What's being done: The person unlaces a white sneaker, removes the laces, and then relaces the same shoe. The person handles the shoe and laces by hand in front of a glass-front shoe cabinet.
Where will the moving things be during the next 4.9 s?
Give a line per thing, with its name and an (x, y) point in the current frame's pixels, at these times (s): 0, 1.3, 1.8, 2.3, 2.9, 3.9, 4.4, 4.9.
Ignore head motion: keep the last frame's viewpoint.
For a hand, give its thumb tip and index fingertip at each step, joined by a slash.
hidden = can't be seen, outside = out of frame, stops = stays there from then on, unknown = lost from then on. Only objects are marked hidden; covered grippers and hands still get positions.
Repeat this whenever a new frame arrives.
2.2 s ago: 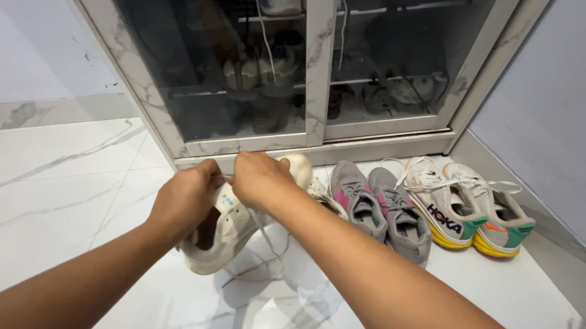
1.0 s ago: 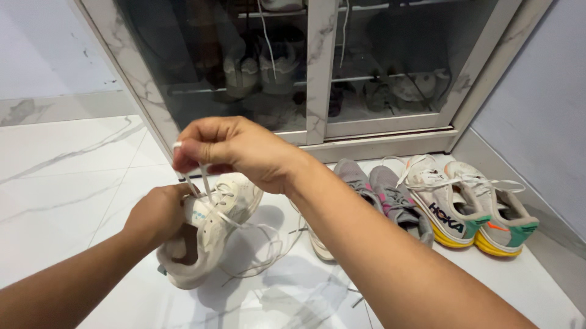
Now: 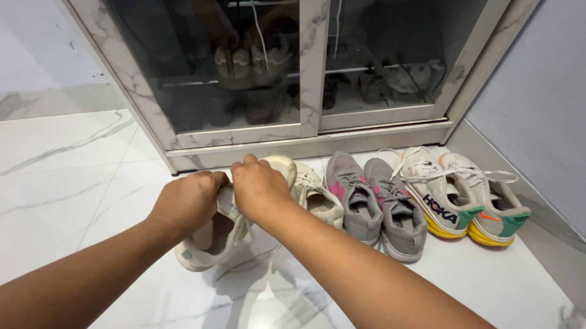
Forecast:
white sneaker: (229, 218) (235, 253) (237, 249) (232, 248) (221, 260) (229, 249) (244, 250) (256, 242)
white shoelace: (243, 230) (245, 264) (244, 227) (249, 231) (239, 243) (235, 233) (239, 230) (260, 221)
left hand: (214, 193)/(224, 191) (221, 231)/(234, 222) (244, 247)/(239, 233) (245, 247)/(237, 233) (240, 267)/(234, 259) (239, 247)/(229, 246) (236, 239)/(241, 236) (246, 216)/(249, 218)
right hand: (244, 192)/(241, 177) (248, 249)/(248, 245) (249, 202)/(254, 199) (251, 251)/(249, 246) (248, 254)/(244, 245) (245, 241)/(251, 236) (245, 261)/(248, 228) (283, 233)/(281, 219)

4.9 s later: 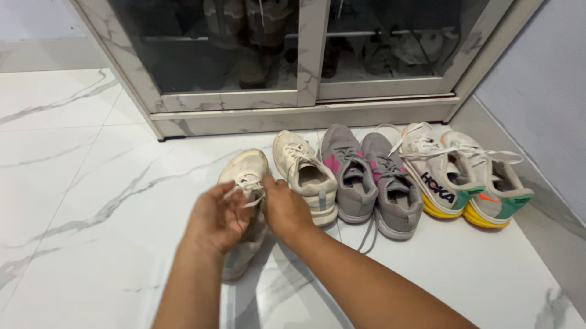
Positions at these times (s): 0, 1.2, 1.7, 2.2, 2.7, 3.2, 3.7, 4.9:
white sneaker: (242, 208) (244, 214) (248, 212) (257, 213) (257, 215) (256, 218) (260, 219) (258, 229)
white shoelace: (247, 187) (257, 171) (256, 174) (275, 173) (270, 179) (260, 178) (256, 179) (267, 197)
left hand: (232, 182)/(235, 184) (259, 205)/(244, 168) (281, 204)/(263, 180) (260, 194)/(261, 189) (257, 194)/(257, 192) (248, 190)/(243, 188) (245, 196)/(252, 194) (260, 199)/(247, 186)
right hand: (271, 201)/(269, 187) (252, 178)/(262, 176) (257, 163)/(269, 171) (263, 198)/(265, 189) (264, 197)/(271, 195) (265, 202)/(266, 198) (260, 194)/(264, 191) (264, 188)/(256, 184)

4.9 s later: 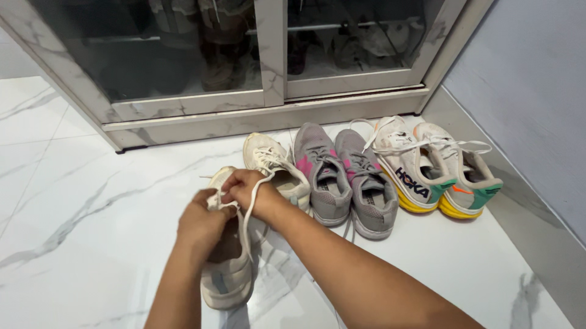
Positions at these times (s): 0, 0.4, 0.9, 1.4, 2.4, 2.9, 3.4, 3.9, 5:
white sneaker: (229, 238) (229, 238) (228, 238) (226, 241) (218, 221) (220, 219) (238, 230) (208, 226) (155, 201)
white shoelace: (236, 203) (233, 204) (234, 206) (222, 201) (205, 175) (188, 147) (216, 182) (177, 174) (145, 126)
left hand: (228, 206)/(213, 194) (222, 212)/(218, 203) (216, 206)/(215, 205) (214, 208)/(210, 205) (171, 194)/(164, 177) (114, 150)/(80, 123) (158, 205)/(128, 198) (172, 187)/(149, 205) (168, 224)/(152, 168)
right hand: (233, 194)/(224, 191) (229, 207)/(231, 196) (230, 194)/(232, 193) (215, 189)/(218, 176) (199, 153)/(197, 168) (200, 170)/(193, 168) (211, 166)/(213, 169) (180, 129)/(171, 132) (91, 7)/(104, 62)

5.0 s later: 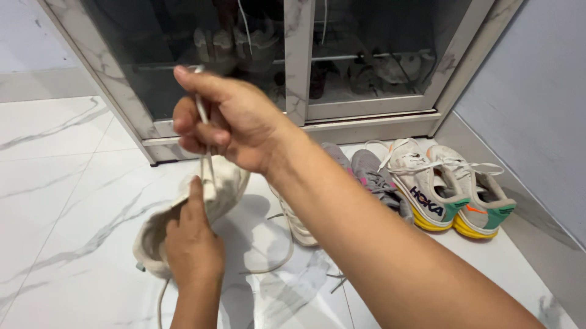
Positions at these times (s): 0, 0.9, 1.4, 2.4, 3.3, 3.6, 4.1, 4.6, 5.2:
white sneaker: (194, 215) (198, 260) (197, 263) (204, 261) (207, 250) (212, 247) (212, 241) (211, 243) (216, 243)
white shoelace: (206, 151) (231, 228) (225, 232) (230, 231) (235, 237) (237, 223) (222, 201) (220, 196) (225, 211)
left hand: (203, 236)/(193, 185) (214, 232)/(225, 244) (233, 250)/(205, 226) (226, 250)/(214, 221) (223, 236)/(210, 218) (222, 231)/(208, 213) (220, 228)/(214, 208) (241, 223)/(237, 226) (222, 200)/(220, 211)
right hand: (179, 63)/(182, 102) (236, 237)/(243, 238) (231, 238)/(232, 235) (229, 234)/(241, 238) (228, 201)/(226, 203) (230, 184)/(230, 178) (228, 160)/(216, 142) (225, 158)/(219, 131) (235, 204)/(266, 164)

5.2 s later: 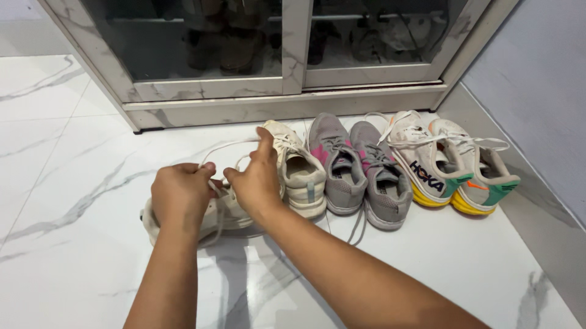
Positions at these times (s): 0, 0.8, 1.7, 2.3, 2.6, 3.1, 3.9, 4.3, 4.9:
white sneaker: (206, 212) (210, 217) (214, 219) (215, 215) (212, 214) (216, 218) (232, 234) (231, 242) (235, 246)
white shoelace: (215, 178) (229, 191) (238, 184) (233, 181) (233, 186) (228, 197) (221, 187) (218, 190) (225, 199)
left hand: (211, 167)/(210, 178) (227, 175)/(222, 183) (222, 196)/(223, 199) (174, 174)/(126, 157) (224, 196)/(223, 195) (221, 205)/(227, 195) (222, 198)/(217, 198) (224, 203)/(221, 204) (226, 210)/(219, 194)
right hand: (226, 171)/(261, 129) (235, 189)/(232, 193) (239, 175)/(248, 163) (234, 206)/(245, 197) (239, 208)/(245, 206) (230, 200)/(243, 205) (232, 191)/(234, 189) (231, 199)/(233, 200) (232, 212)/(239, 206)

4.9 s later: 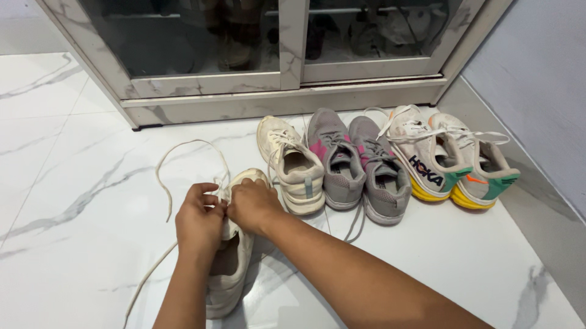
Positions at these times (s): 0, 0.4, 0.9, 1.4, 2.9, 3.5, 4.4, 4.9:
white sneaker: (233, 241) (229, 240) (233, 241) (233, 239) (235, 221) (240, 205) (230, 234) (229, 237)
white shoelace: (223, 194) (224, 200) (226, 202) (224, 204) (217, 182) (219, 178) (217, 188) (246, 187)
left hand: (224, 205)/(216, 189) (213, 205)/(208, 188) (228, 211)/(223, 210) (227, 215)/(221, 215) (214, 195)/(211, 182) (218, 182)/(213, 169) (210, 189)/(203, 184) (223, 182)/(214, 208)
right hand: (230, 207)/(237, 201) (233, 198)/(240, 193) (234, 200)/(228, 199) (237, 203)/(230, 201) (226, 188)/(226, 185) (224, 161)/(230, 170) (226, 209)/(217, 189) (242, 151)/(238, 155)

